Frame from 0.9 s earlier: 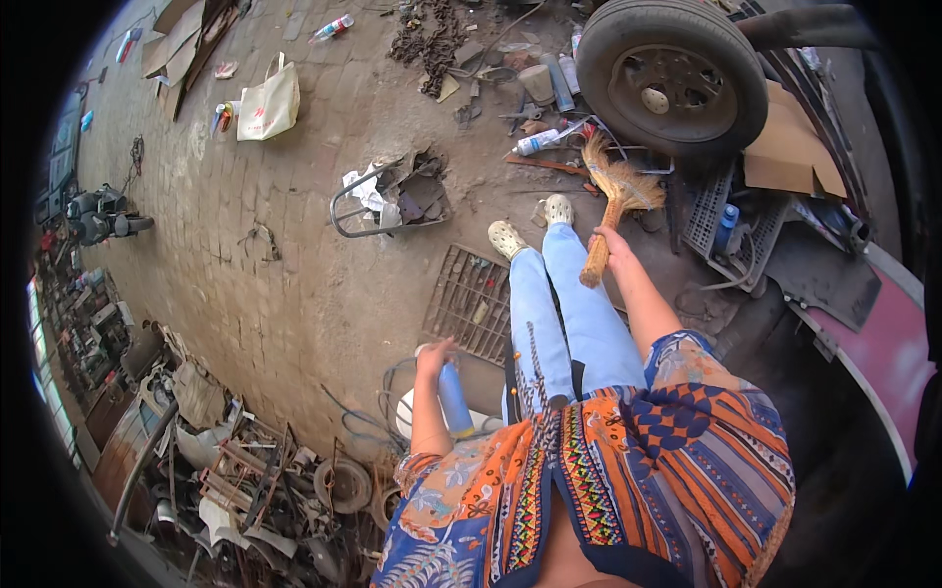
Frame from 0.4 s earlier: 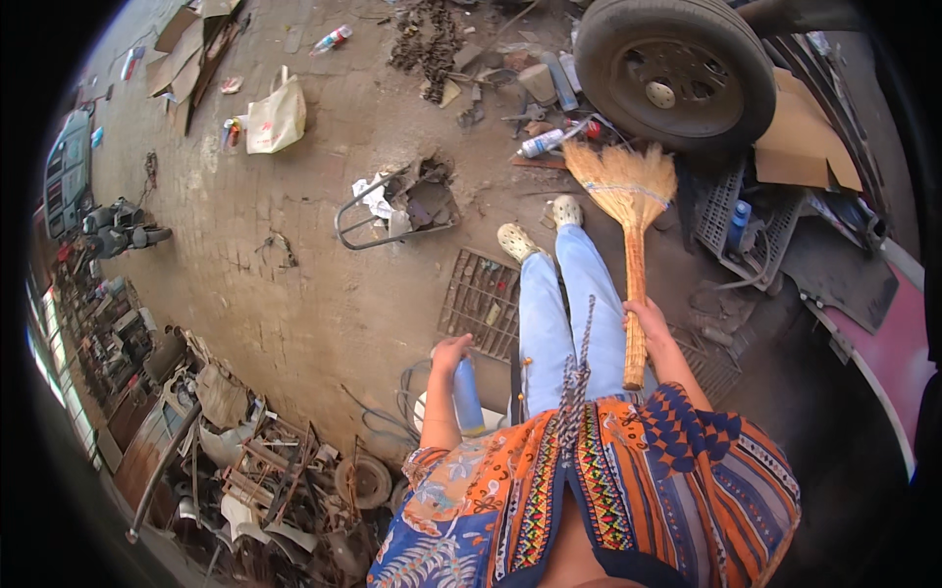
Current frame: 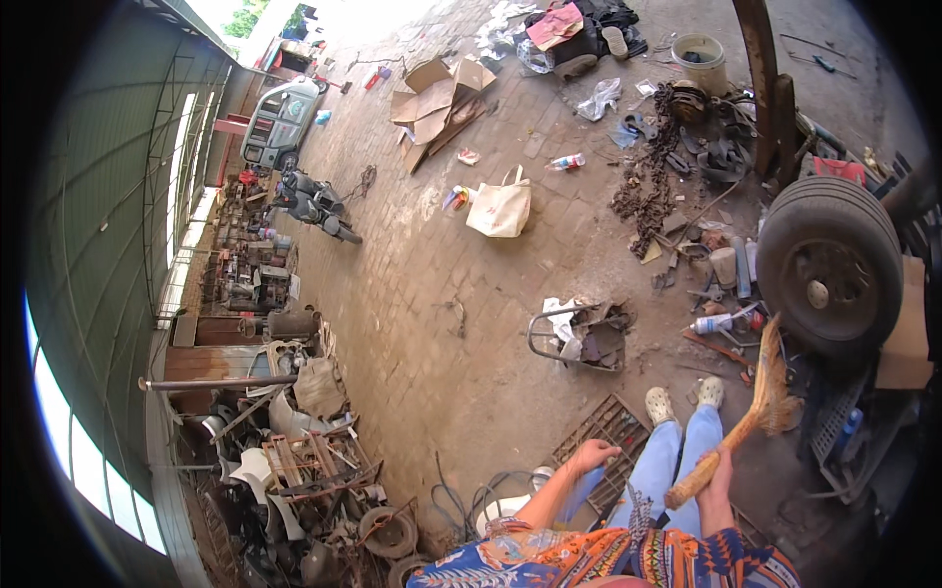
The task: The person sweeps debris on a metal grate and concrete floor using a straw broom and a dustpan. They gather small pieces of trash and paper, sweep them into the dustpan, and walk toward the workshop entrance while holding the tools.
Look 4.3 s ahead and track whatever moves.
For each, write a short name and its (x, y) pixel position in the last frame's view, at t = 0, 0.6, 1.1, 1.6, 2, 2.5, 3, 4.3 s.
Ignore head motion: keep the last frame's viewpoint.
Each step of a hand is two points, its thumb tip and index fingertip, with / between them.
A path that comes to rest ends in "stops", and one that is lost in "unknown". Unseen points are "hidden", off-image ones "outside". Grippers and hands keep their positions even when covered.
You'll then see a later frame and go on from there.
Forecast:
straw broom: (754, 415) (665, 325) (651, 309) (656, 329) (660, 324) (663, 309) (663, 297) (640, 280)
blue bottle with yellow end: (580, 491) (578, 489) (622, 455) (647, 437) (650, 449) (650, 449) (597, 407) (495, 392)
small metal ring: hidden hidden hidden (737, 348) (735, 333) (581, 316) hidden hidden
left hand: (618, 450)/(612, 458) (625, 439)/(629, 441) (650, 416)/(648, 416) (662, 428)/(660, 433) (667, 427)/(666, 429) (672, 393)/(672, 402) (595, 351)/(590, 356) (540, 351)/(534, 353)
right hand: (717, 445)/(713, 449) (633, 395)/(638, 396) (684, 364)/(685, 366) (741, 329)/(743, 326) (735, 342)/(744, 337) (643, 353)/(657, 335) (660, 345)/(667, 344) (648, 335)/(656, 337)

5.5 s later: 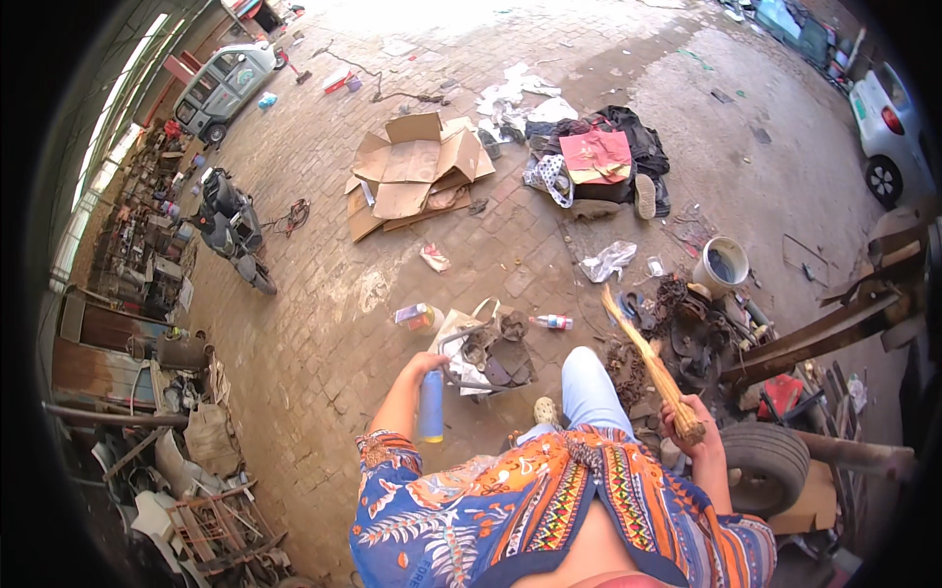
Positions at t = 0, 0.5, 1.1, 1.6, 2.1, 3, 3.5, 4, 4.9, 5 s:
straw broom: (648, 354) (589, 142) (545, 66) (542, 56) (530, 28) (496, 13) (476, 8) (451, 11) (342, 46) (338, 48)
metal dustpan with loop handle: (493, 356) (464, 258) (458, 122) (460, 79) (451, 69) (452, 103) (448, 88) (441, 68) hidden hidden
blue bottle with yellow end: (431, 406) (402, 274) (406, 118) (413, 71) (409, 63) (459, 106) (461, 82) (464, 58) (367, 37) (362, 39)
left hand: (444, 362)/(439, 368) (419, 230)/(415, 238) (424, 90)/(421, 94) (432, 54)/(428, 57) (422, 51)/(420, 53) (458, 97)/(454, 104) (462, 79)/(459, 84) (449, 64)/(449, 68) (340, 47)/(348, 45) (337, 48)/(345, 46)
right hand: (680, 395)/(663, 401) (631, 179)/(620, 189) (568, 84)/(562, 93) (552, 65)/(547, 73) (541, 33)/(536, 39) (513, 5)/(510, 11) outside outside/(468, 4) outside outside

